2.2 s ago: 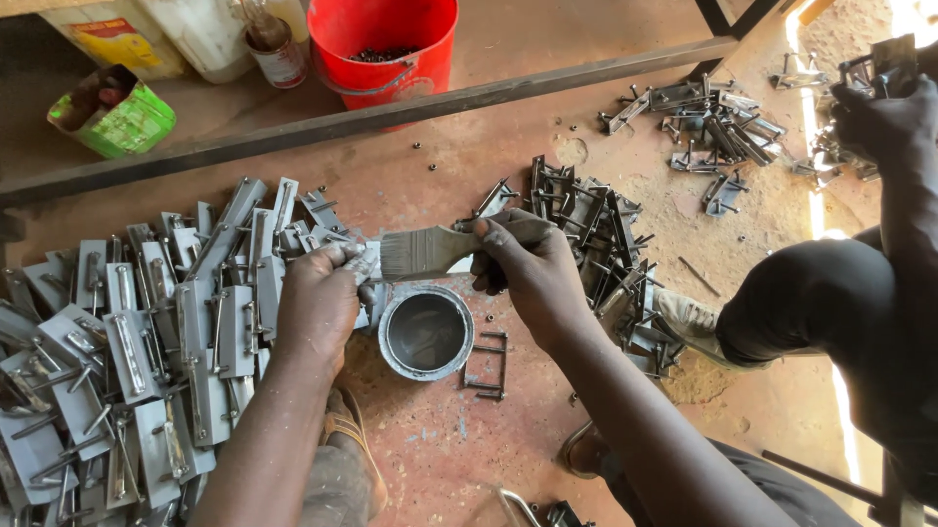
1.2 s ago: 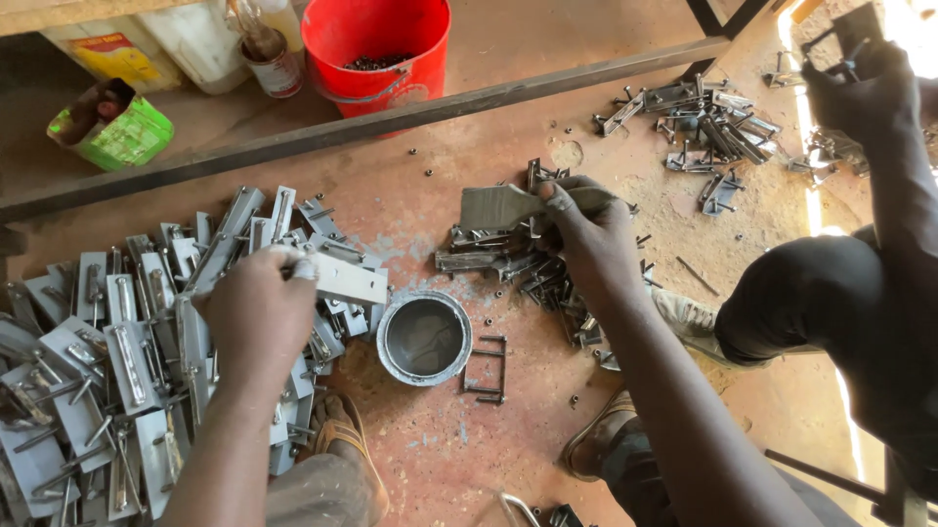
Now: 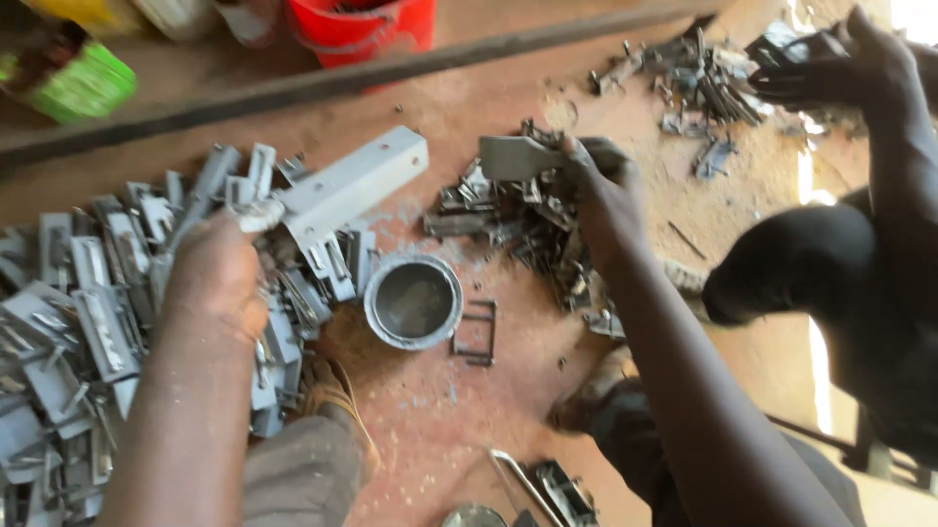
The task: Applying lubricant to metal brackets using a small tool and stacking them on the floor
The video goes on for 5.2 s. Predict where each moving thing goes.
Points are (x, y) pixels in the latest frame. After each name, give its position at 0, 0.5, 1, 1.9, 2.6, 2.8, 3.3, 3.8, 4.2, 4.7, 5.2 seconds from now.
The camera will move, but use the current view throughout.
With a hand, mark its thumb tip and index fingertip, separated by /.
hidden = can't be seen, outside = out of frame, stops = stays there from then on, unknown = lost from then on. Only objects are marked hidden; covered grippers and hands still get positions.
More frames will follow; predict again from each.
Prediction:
paintbrush: (539, 155) hidden hidden (606, 280) (598, 270) (595, 280) (585, 286) (575, 295) (568, 299) (531, 235) (528, 257)
grey metal angle bracket: (349, 184) (384, 213) (399, 212) (430, 204) (428, 219) (421, 217) (427, 234) (436, 240) (436, 242) (474, 266) (440, 300)
U-shaped two-bolt clamp: (460, 334) (460, 334) (468, 311) (541, 200) (651, 150) (567, 180) (528, 220) (496, 238) (483, 245) (496, 278) (473, 261)
left hand: (278, 196)/(286, 202) (331, 219)/(331, 218) (349, 224)/(354, 230) (380, 201)/(386, 198) (379, 213)/(384, 209) (372, 214)/(373, 207) (369, 210)/(374, 206) (384, 211)/(388, 207) (391, 214)/(397, 210) (432, 231)/(444, 228) (464, 253)/(466, 249)
right hand: (562, 143)/(556, 153) (490, 276)/(497, 273) (441, 341)/(447, 341) (581, 222)/(571, 195) (560, 212)/(548, 189) (539, 226)/(529, 206) (539, 223)/(533, 226) (518, 240)/(514, 239) (506, 246)/(504, 240) (502, 251)/(507, 223) (500, 269)/(493, 267)

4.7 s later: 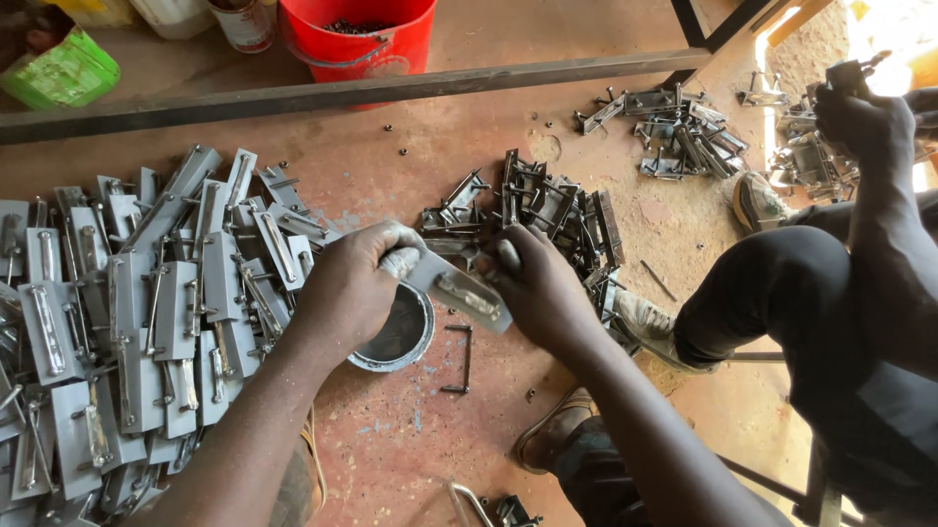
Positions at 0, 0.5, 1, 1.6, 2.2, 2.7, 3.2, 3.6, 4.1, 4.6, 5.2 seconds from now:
paintbrush: (510, 261) (505, 282) (495, 360) (504, 356) (426, 303) (431, 305) (459, 271) (458, 276) (422, 300) (456, 273) (555, 194)
grey metal angle bracket: (451, 287) (414, 317) (441, 258) (431, 269) (366, 276) (368, 283) (375, 298) (370, 319) (371, 314) (382, 316) (362, 242)
U-shaped two-bolt clamp: (469, 297) (444, 278) (444, 278) hidden hidden hidden hidden hidden hidden hidden (362, 235)
left hand: (413, 249)/(425, 247) (443, 273)/(444, 269) (414, 290)/(406, 323) (418, 298)/(399, 307) (347, 299)/(309, 285) (347, 300)/(310, 289) (355, 305)/(319, 311) (361, 316)/(309, 319) (386, 314)/(318, 317) (381, 314)/(322, 315) (360, 264)/(353, 294)
right hand: (480, 274)/(488, 247) (477, 292)/(470, 289) (462, 287)/(457, 295) (448, 312)/(440, 320) (449, 287)/(458, 286) (445, 297)/(448, 291) (469, 286)/(464, 268) (458, 291)/(455, 274) (440, 305)/(437, 288) (461, 286)/(454, 268) (571, 182)/(571, 195)

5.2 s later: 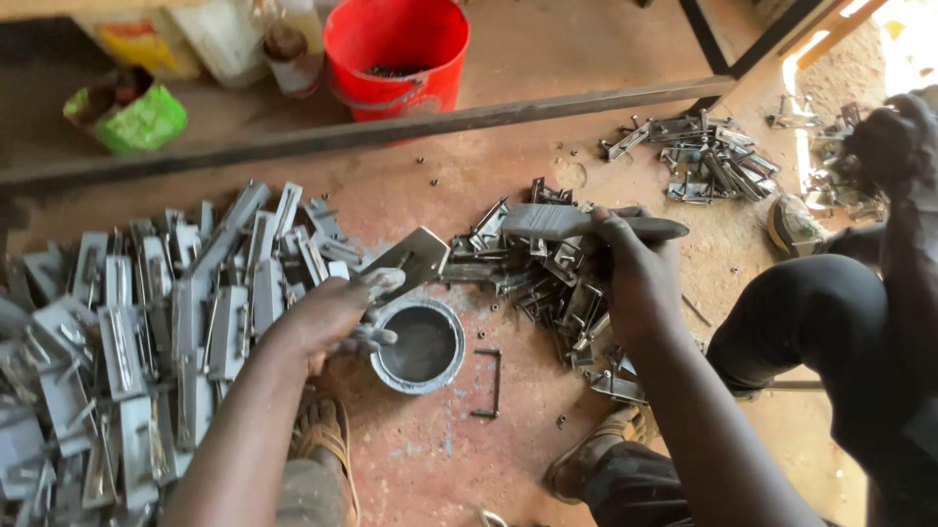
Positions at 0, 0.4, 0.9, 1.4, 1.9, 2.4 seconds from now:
paintbrush: (579, 224) (572, 234) (528, 263) (503, 269) (524, 278) hidden
grey metal angle bracket: (399, 269) (371, 214) (356, 205) (367, 191) (353, 206) (366, 271)
U-shaped two-bolt clamp: (399, 263) (380, 203) (378, 192) (397, 185) (362, 188) hidden
left hand: (398, 290)/(389, 318) (396, 263)/(315, 193) (412, 259)/(322, 188) (419, 251)/(333, 177) (390, 247)/(318, 181) (347, 253)/(391, 315)
right hand: (594, 213)/(594, 225) (599, 218)/(595, 239) (551, 250)/(542, 258) (537, 252)/(528, 256) (542, 260)/(538, 268) (505, 297)/(509, 295)

